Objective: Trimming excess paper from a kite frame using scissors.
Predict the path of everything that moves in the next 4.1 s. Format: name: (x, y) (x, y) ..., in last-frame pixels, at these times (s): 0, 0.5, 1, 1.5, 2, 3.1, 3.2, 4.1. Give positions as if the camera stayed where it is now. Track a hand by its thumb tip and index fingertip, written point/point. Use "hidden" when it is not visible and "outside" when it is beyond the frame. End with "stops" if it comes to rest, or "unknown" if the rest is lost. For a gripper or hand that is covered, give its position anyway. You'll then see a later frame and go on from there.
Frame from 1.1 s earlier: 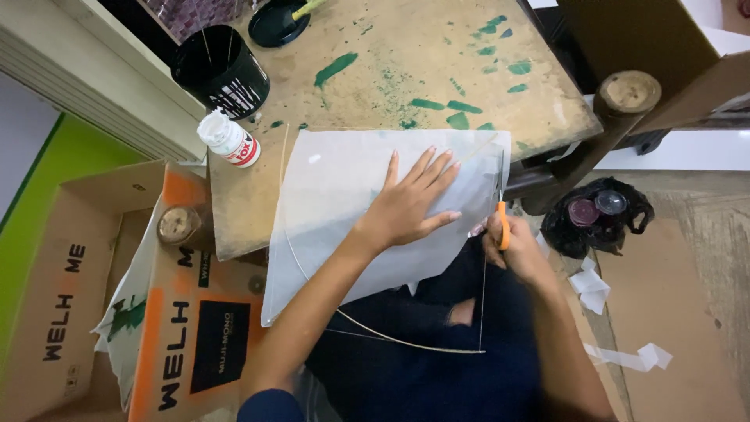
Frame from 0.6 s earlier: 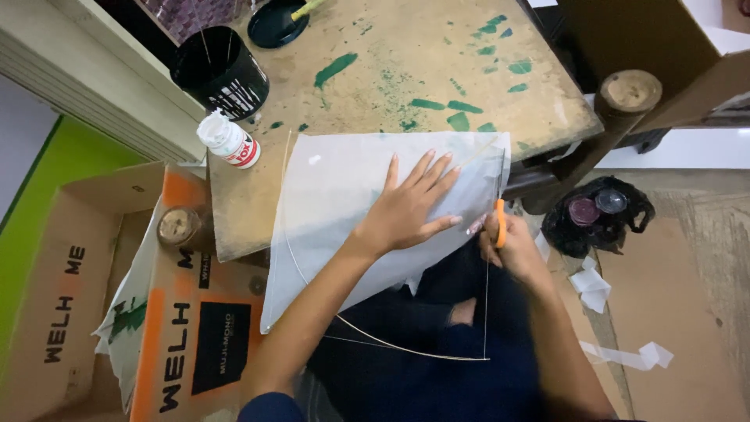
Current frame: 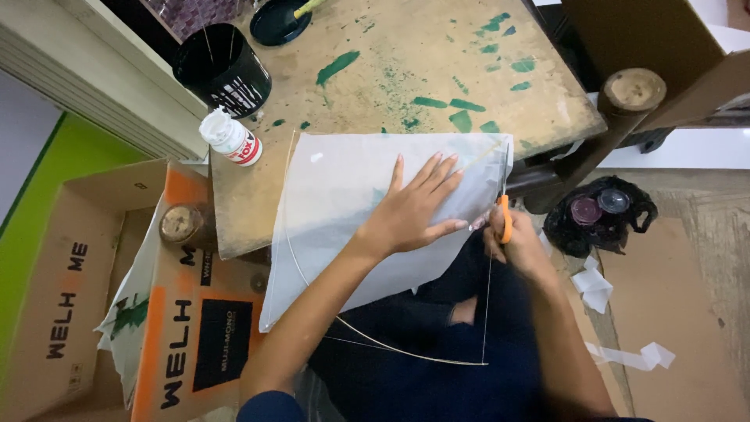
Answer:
orange-handled scissors: (504, 203) (504, 203) (504, 203) (505, 198) (507, 189) (510, 178) (509, 177) (546, 165)
left hand: (466, 226)/(465, 173) (464, 217)/(467, 169) (456, 212)/(467, 174) (458, 214)/(469, 178) (459, 217)/(468, 180) (457, 219)/(467, 182) (457, 219)/(467, 181) (448, 171)/(460, 150)
right hand: (492, 211)/(498, 234) (491, 208)/(499, 237) (491, 208)/(499, 238) (493, 204)/(498, 231) (497, 192)/(496, 228) (501, 173)/(504, 217) (492, 180)/(503, 215) (518, 182)/(527, 211)

